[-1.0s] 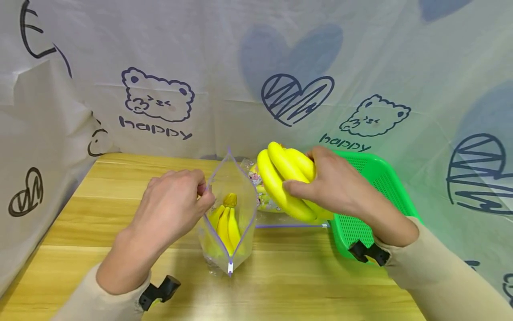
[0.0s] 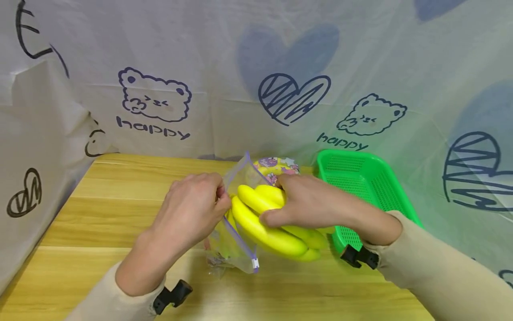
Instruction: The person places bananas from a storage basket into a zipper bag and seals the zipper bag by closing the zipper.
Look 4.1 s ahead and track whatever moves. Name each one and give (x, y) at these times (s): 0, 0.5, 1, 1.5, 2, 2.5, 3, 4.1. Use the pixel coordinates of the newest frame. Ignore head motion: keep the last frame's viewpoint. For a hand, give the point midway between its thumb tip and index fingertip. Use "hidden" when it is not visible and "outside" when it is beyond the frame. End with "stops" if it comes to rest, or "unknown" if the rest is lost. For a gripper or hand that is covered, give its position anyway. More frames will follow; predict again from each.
clear zipper bag with purple zip and cartoon print: (234, 227) (241, 241) (242, 240) (246, 243) (243, 240) (238, 233) (228, 224) (221, 222)
large yellow banana bunch: (274, 225) (281, 224) (282, 225) (273, 222) (262, 220) (244, 222) (228, 220) (218, 226)
yellow banana bunch with dark stem: (226, 239) (230, 253) (230, 254) (233, 256) (231, 257) (227, 249) (220, 245) (221, 260)
left hand: (219, 198) (236, 204) (236, 205) (237, 206) (237, 207) (228, 197) (210, 190) (201, 188)
right hand: (268, 207) (263, 202) (257, 202) (254, 191) (250, 188) (240, 202) (237, 222) (247, 211)

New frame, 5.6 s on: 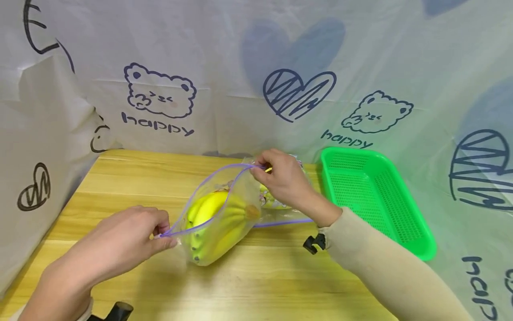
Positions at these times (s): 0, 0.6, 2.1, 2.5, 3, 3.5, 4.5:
clear zipper bag with purple zip and cartoon print: (218, 216) (219, 231) (243, 222) (243, 222) (243, 218) (244, 227) (241, 233)
large yellow banana bunch: (218, 221) (218, 233) (241, 226) (241, 226) (241, 223) (242, 229) (239, 236)
left hand: (176, 239) (159, 218) (191, 197) (190, 195) (194, 192) (205, 192) (200, 200)
right hand: (253, 172) (282, 201) (302, 195) (304, 195) (288, 190) (223, 186) (218, 198)

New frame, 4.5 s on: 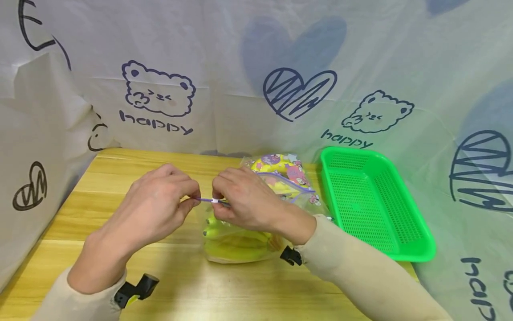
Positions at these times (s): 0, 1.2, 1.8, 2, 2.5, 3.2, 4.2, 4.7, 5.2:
clear zipper bag with purple zip and cartoon print: (240, 234) (240, 230) (240, 230) (240, 230) (238, 229) (234, 225) (225, 224) (219, 224) (199, 219)
large yellow banana bunch: (239, 237) (238, 232) (239, 233) (238, 233) (236, 230) (231, 227) (221, 225) (215, 225) (195, 220)
left hand: (199, 200) (197, 196) (207, 197) (206, 197) (200, 198) (192, 196) (178, 195) (170, 195) (151, 189)
right hand: (217, 199) (226, 196) (226, 196) (227, 196) (236, 195) (250, 193) (271, 190) (279, 190) (262, 189)

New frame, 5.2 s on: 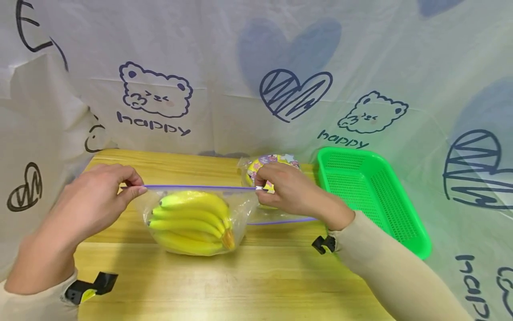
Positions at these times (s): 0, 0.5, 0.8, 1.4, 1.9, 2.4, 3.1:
clear zipper bag with purple zip and cartoon print: (196, 218) (186, 191) (192, 199) (203, 235) (198, 253) (203, 246) (200, 208)
large yellow banana bunch: (192, 219) (183, 192) (188, 200) (193, 232) (196, 242) (195, 231) (193, 195)
left hand: (148, 189) (138, 170) (144, 194) (160, 262) (186, 266) (210, 248) (204, 208)
right hand: (259, 189) (244, 165) (251, 180) (261, 244) (253, 261) (258, 220) (271, 194)

